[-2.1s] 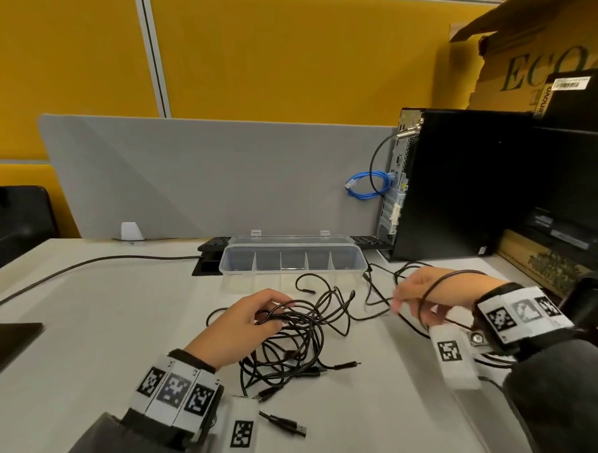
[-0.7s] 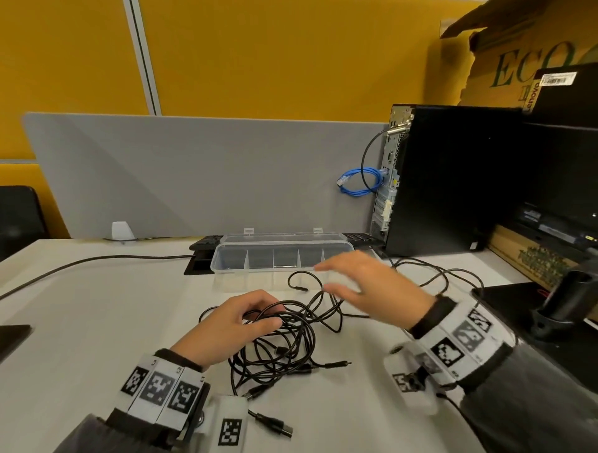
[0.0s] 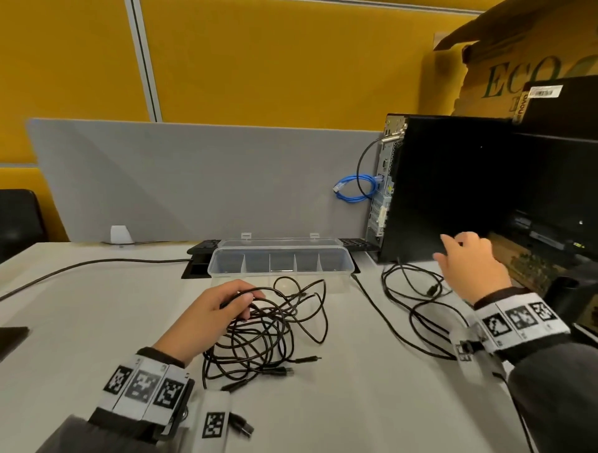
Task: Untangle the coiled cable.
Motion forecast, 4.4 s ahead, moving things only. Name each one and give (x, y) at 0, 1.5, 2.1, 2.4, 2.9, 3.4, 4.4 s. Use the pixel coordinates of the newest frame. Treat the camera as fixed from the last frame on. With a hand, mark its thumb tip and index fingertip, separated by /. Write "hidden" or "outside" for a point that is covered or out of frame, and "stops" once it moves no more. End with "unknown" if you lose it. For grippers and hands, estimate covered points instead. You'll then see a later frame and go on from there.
black cable tangle: (260, 332) (266, 305) (282, 319) (279, 315) stops
left hand: (249, 290)/(267, 293) (236, 279)/(249, 275) (258, 288)/(262, 303) (247, 285)/(252, 294) (253, 280)/(257, 284) (249, 286)/(262, 284) (238, 293)/(255, 289)
right hand: (436, 254)/(443, 239) (352, 267)/(342, 253) (350, 274)/(357, 234) (385, 252)/(388, 232) (329, 283)/(321, 264) (349, 256)/(331, 268) (336, 276)/(330, 275)

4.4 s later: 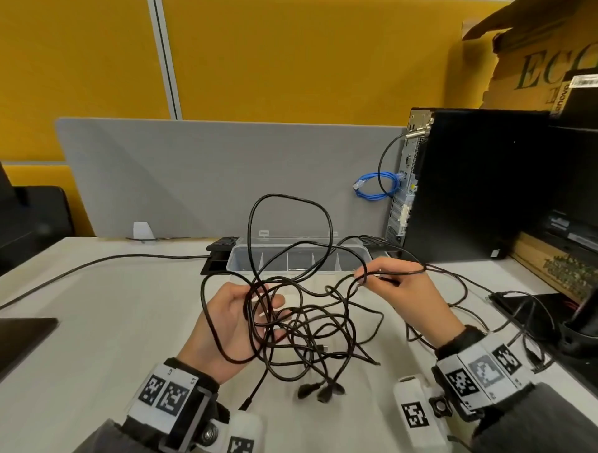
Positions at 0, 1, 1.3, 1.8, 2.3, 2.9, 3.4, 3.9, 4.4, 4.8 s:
black cable tangle: (299, 313) (314, 315) (308, 311) (304, 303) (294, 315) (288, 322) (288, 331) (301, 330) (296, 319) (287, 329)
left hand: (260, 294)/(275, 289) (275, 304)/(277, 293) (258, 290)/(284, 302) (269, 288)/(244, 305) (252, 273)/(238, 298) (265, 288)/(243, 326) (258, 290)/(255, 315) (306, 320)/(295, 320) (267, 279)/(283, 291) (266, 277)/(268, 294)
right hand: (357, 277)/(351, 276) (325, 268)/(325, 275) (345, 233)/(337, 234) (392, 218)/(401, 218) (384, 342)/(383, 330) (375, 249)/(418, 258) (381, 270)/(374, 275) (349, 251)/(351, 271) (335, 241)/(331, 245) (313, 253)/(310, 261)

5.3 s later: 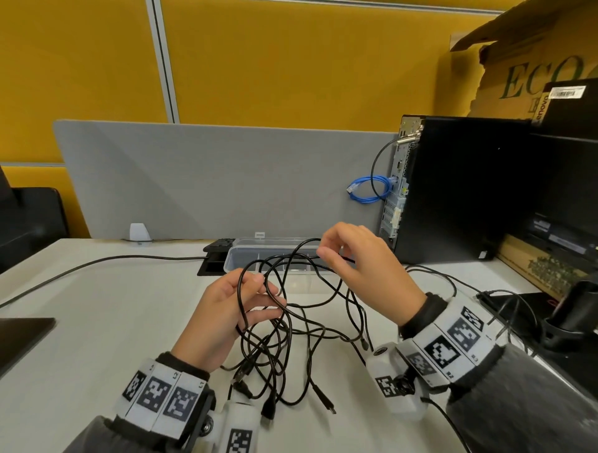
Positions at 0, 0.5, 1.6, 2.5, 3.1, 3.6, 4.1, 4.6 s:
black cable tangle: (280, 322) (271, 327) (321, 330) (319, 342) (286, 329) (283, 333) (261, 335) (255, 335)
black cable: hidden hidden hidden hidden (424, 248) (382, 283) (408, 248) (399, 285)
left hand: (260, 274)/(266, 287) (255, 271)/(262, 277) (302, 275)/(284, 295) (332, 347)/(335, 330) (277, 309)/(282, 318) (273, 292)/(286, 301) (269, 288)/(241, 321) (260, 285)/(244, 307)
right hand: (317, 248)/(320, 253) (276, 319)/(290, 326) (311, 260)/(311, 273) (345, 335)/(349, 347) (498, 207)/(481, 224) (324, 311)/(329, 327) (492, 209)/(479, 221) (304, 305)/(286, 260)

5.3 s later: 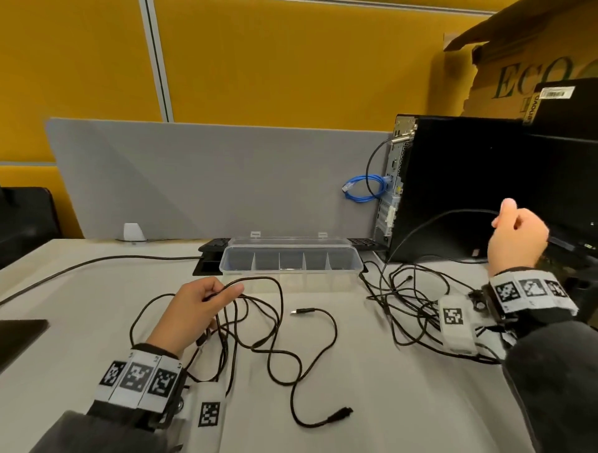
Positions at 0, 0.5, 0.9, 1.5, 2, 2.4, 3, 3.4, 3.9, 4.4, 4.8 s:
black cable tangle: (248, 332) (247, 331) (268, 324) (230, 313) (291, 328) (282, 341) (261, 320) (271, 320) (228, 314) (272, 348) (271, 358)
black cable: (420, 229) (364, 285) stops
black cable: hidden hidden hidden (366, 230) (339, 244) (379, 229) (393, 291) (333, 352) (305, 359) (361, 224) (370, 288)
left hand: (243, 282)/(222, 303) (246, 284)/(234, 300) (256, 284)/(265, 288) (209, 272)/(222, 275) (344, 272)/(304, 204) (322, 277)/(334, 287) (293, 367)/(291, 341) (298, 328)/(290, 313) (233, 244)/(240, 256) (291, 272)/(290, 285) (292, 268)/(296, 287)
right hand: (510, 201)/(486, 222) (339, 348)/(323, 324) (311, 296)/(305, 271) (464, 197)/(461, 193) (351, 199)/(345, 214) (461, 172)/(463, 175) (436, 205)/(425, 206) (308, 332)/(305, 328) (312, 355)/(312, 353) (433, 173)/(427, 187) (411, 198)/(386, 178)

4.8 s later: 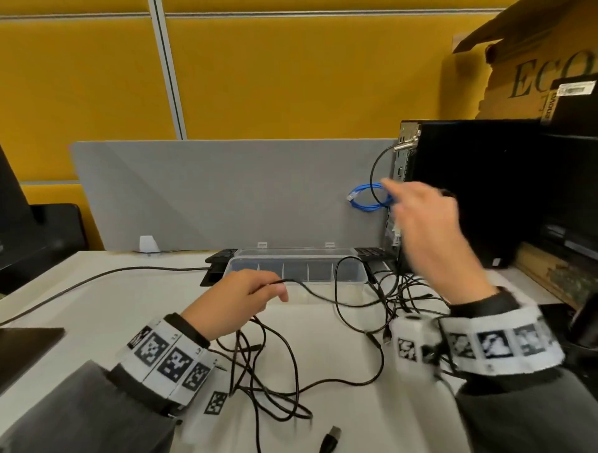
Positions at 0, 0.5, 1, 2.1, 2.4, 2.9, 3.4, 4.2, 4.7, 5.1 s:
black cable tangle: (262, 374) (275, 367) (264, 375) (263, 342) (263, 338) (274, 321) (255, 252) (282, 296) (296, 281) (303, 343)
black cable: (360, 299) (360, 299) (360, 299) (360, 299) (382, 305) hidden hidden hidden hidden hidden
black cable: (360, 304) (332, 252) (391, 243) (405, 325) (432, 314) (431, 303) stops
left hand: (285, 281)/(289, 301) (288, 274)/(295, 276) (253, 317)/(253, 333) (245, 312)/(246, 300) (244, 304)/(239, 312) (250, 289)/(251, 305) (158, 249)/(166, 264) (278, 289)/(281, 297) (233, 279)/(244, 299) (239, 280)/(250, 293)
right hand: (405, 208)/(380, 188) (299, 292)/(307, 310) (507, 198)/(505, 215) (373, 313)/(354, 305) (427, 325)/(411, 320) (293, 287)/(284, 274) (392, 252)/(398, 265) (279, 304)/(281, 320) (434, 238)/(429, 237) (356, 293)/(315, 251)

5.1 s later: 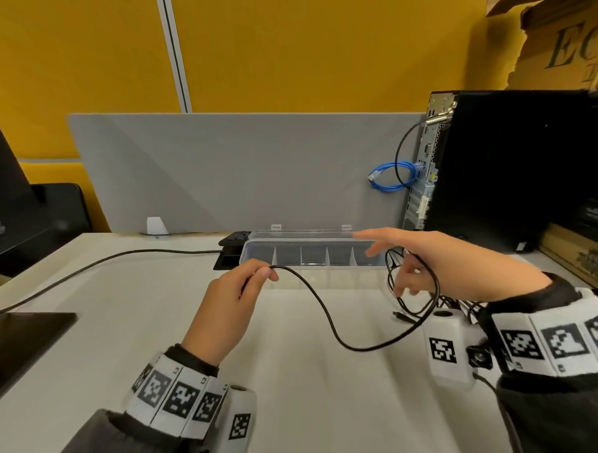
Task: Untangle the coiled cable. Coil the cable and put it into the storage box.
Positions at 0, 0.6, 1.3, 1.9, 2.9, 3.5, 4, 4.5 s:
black cable tangle: (336, 332) (336, 253) (321, 266) (278, 301) (313, 277) (281, 232) (296, 267) (272, 283)
left hand: (265, 265)/(278, 279) (324, 245)/(331, 254) (302, 261)/(314, 274) (263, 247)/(285, 237) (311, 274)/(308, 317) (208, 239)/(225, 262) (285, 260)/(298, 298) (269, 265)/(290, 267)
right hand: (393, 279)/(349, 233) (324, 262)/(318, 279) (320, 292)/(310, 273) (285, 331)/(270, 330) (335, 264)/(361, 282) (481, 216)/(492, 214) (321, 244)/(329, 263) (305, 285)/(305, 301)

